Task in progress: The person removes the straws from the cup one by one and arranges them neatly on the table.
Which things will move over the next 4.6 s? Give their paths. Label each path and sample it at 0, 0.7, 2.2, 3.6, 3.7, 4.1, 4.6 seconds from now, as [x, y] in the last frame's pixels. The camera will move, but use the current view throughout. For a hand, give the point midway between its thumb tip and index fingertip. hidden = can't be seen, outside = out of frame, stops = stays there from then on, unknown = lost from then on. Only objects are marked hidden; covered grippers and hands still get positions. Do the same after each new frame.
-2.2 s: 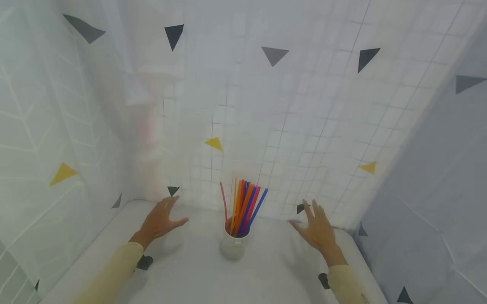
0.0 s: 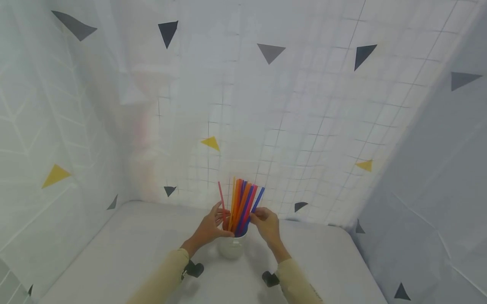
blue straw: [253, 213] [258, 202] [268, 226] [261, 256] stops
right hand: [256, 213] [262, 201] [276, 213] [267, 242] stops

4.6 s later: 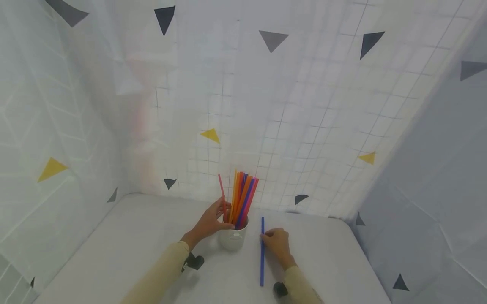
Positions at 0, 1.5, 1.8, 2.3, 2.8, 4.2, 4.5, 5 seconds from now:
red straw: [248, 206] [248, 206] [247, 206] [247, 207] [251, 200] [272, 196] [274, 210] [272, 228]
right hand: [268, 235] [253, 203] [252, 204] [252, 204] [256, 197] [279, 187] [281, 198] [279, 215]

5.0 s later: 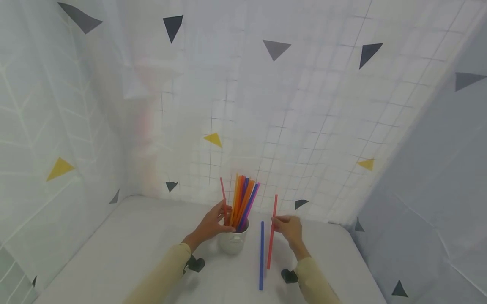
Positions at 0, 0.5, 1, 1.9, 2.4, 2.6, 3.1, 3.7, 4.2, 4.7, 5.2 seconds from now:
red straw: [272, 231] [269, 245] [268, 250] [267, 253] stops
right hand: [279, 218] [276, 231] [273, 237] [271, 240] [271, 241] [273, 237] [272, 217] [259, 202] [254, 205] [253, 207] [256, 202]

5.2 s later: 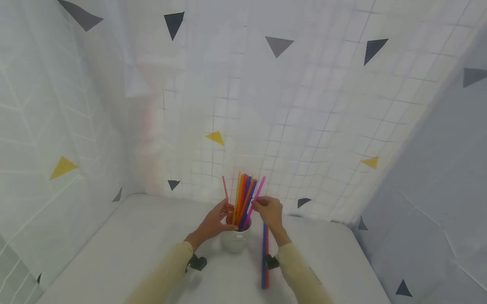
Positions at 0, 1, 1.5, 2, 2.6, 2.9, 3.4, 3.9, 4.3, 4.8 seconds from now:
pink straw: [254, 203] [274, 186] [277, 208] [275, 233] [273, 247] [272, 249] [271, 252] stops
right hand: [258, 201] [281, 175] [282, 195] [280, 218] [278, 232] [277, 236] stops

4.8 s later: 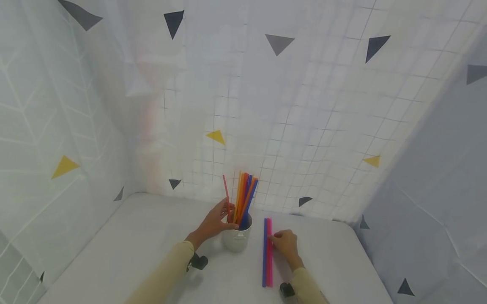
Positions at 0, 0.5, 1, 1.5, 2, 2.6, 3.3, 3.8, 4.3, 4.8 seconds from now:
blue straw: [248, 206] [248, 206] [248, 206] [248, 206] [248, 207] [249, 207] [254, 201] [261, 192] [276, 189] [279, 212]
right hand: [277, 238] [274, 219] [262, 204] [253, 208] [252, 207] [252, 207] [258, 199] [268, 185] [283, 182] [286, 201]

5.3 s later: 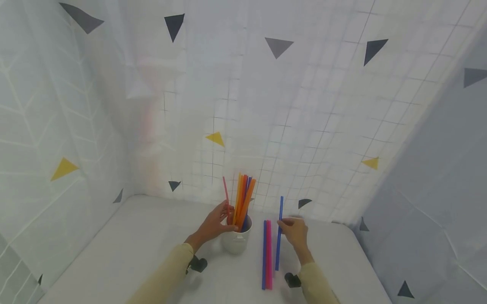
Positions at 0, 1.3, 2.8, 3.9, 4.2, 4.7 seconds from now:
blue straw: [279, 233] [276, 253] stops
right hand: [285, 221] [281, 240] [279, 242] [269, 208] [263, 200] [254, 202]

